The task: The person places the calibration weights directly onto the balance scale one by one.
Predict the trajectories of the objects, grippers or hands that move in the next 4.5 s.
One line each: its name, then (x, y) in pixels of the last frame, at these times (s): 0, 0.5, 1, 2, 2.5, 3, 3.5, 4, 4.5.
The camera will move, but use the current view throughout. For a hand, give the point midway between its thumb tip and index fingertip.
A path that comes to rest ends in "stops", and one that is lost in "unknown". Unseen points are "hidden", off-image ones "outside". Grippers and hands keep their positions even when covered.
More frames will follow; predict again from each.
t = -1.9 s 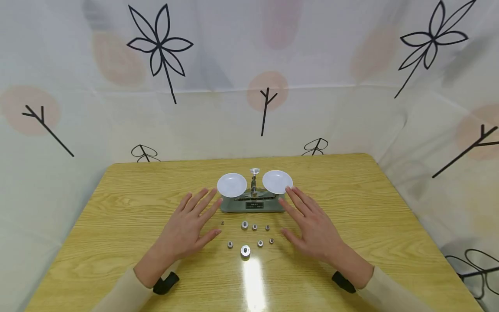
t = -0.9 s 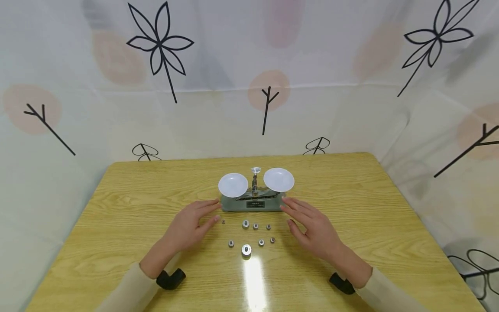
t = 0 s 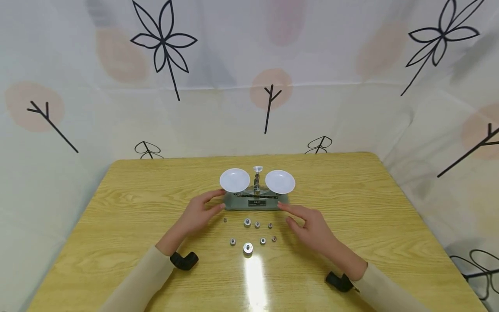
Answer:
small steel calibration weight: (271, 225) (271, 225) (271, 225) (271, 225) (271, 227) (272, 225) (275, 221) (279, 215) (279, 199)
right hand: (290, 213) (283, 214) (276, 221) (276, 229) (275, 230) (276, 228) (280, 223) (284, 217) (286, 201)

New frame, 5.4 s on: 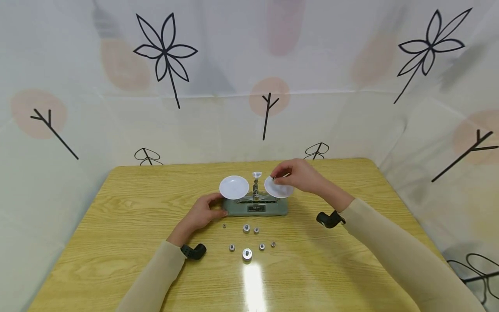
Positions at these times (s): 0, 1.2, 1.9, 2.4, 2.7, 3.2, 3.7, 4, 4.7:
right hand: (280, 181) (277, 186) (279, 182) (278, 194) (277, 205) (276, 223) (275, 235) (276, 244) (277, 250)

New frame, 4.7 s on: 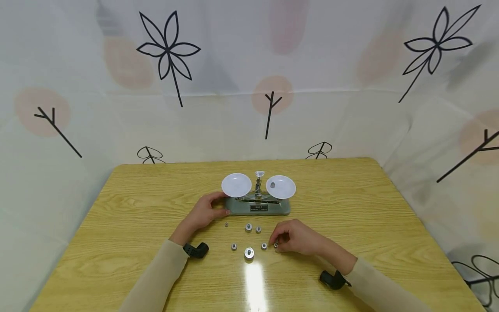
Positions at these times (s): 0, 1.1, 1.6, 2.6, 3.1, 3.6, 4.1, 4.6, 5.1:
small steel calibration weight: (276, 244) (277, 242) (277, 237) (278, 225) (280, 219) (283, 211) (285, 200) (282, 186) (280, 181)
right hand: (279, 249) (282, 248) (284, 240) (284, 228) (285, 222) (289, 214) (291, 202) (289, 189) (286, 182)

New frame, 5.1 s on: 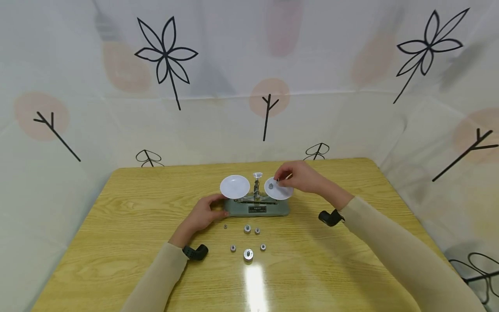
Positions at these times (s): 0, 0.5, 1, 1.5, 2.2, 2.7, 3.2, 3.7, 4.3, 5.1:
right hand: (284, 183) (283, 185) (282, 186) (284, 184) (291, 185) (292, 194) (287, 206) (280, 221) (271, 235) (264, 247)

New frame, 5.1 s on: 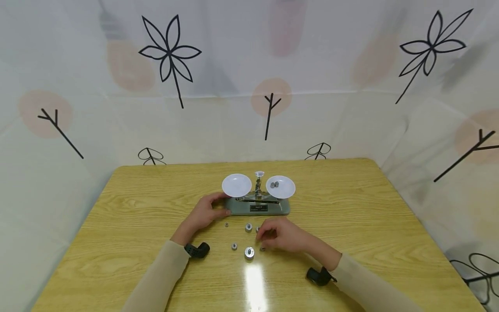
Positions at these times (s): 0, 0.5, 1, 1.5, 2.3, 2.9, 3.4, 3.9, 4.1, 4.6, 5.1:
medium steel calibration weight: (263, 248) (263, 247) (264, 246) (264, 245) (265, 241) (271, 231) (276, 223) (278, 220) (279, 217) (283, 205) (286, 192)
right hand: (266, 245) (266, 252) (268, 252) (268, 250) (269, 244) (275, 234) (280, 228) (283, 224) (284, 221) (287, 209) (291, 196)

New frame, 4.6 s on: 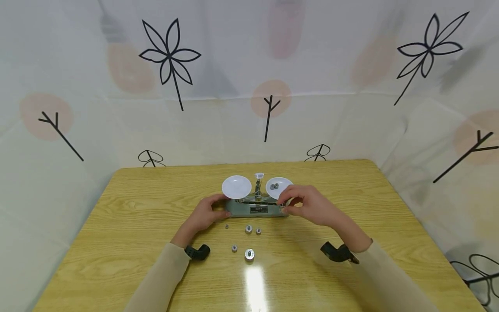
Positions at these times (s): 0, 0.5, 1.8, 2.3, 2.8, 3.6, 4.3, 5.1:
medium steel calibration weight: (282, 206) (285, 194) (279, 189) stops
right hand: (287, 210) (291, 197) (285, 190) (285, 190) (285, 190) (289, 190) (285, 202) (276, 223)

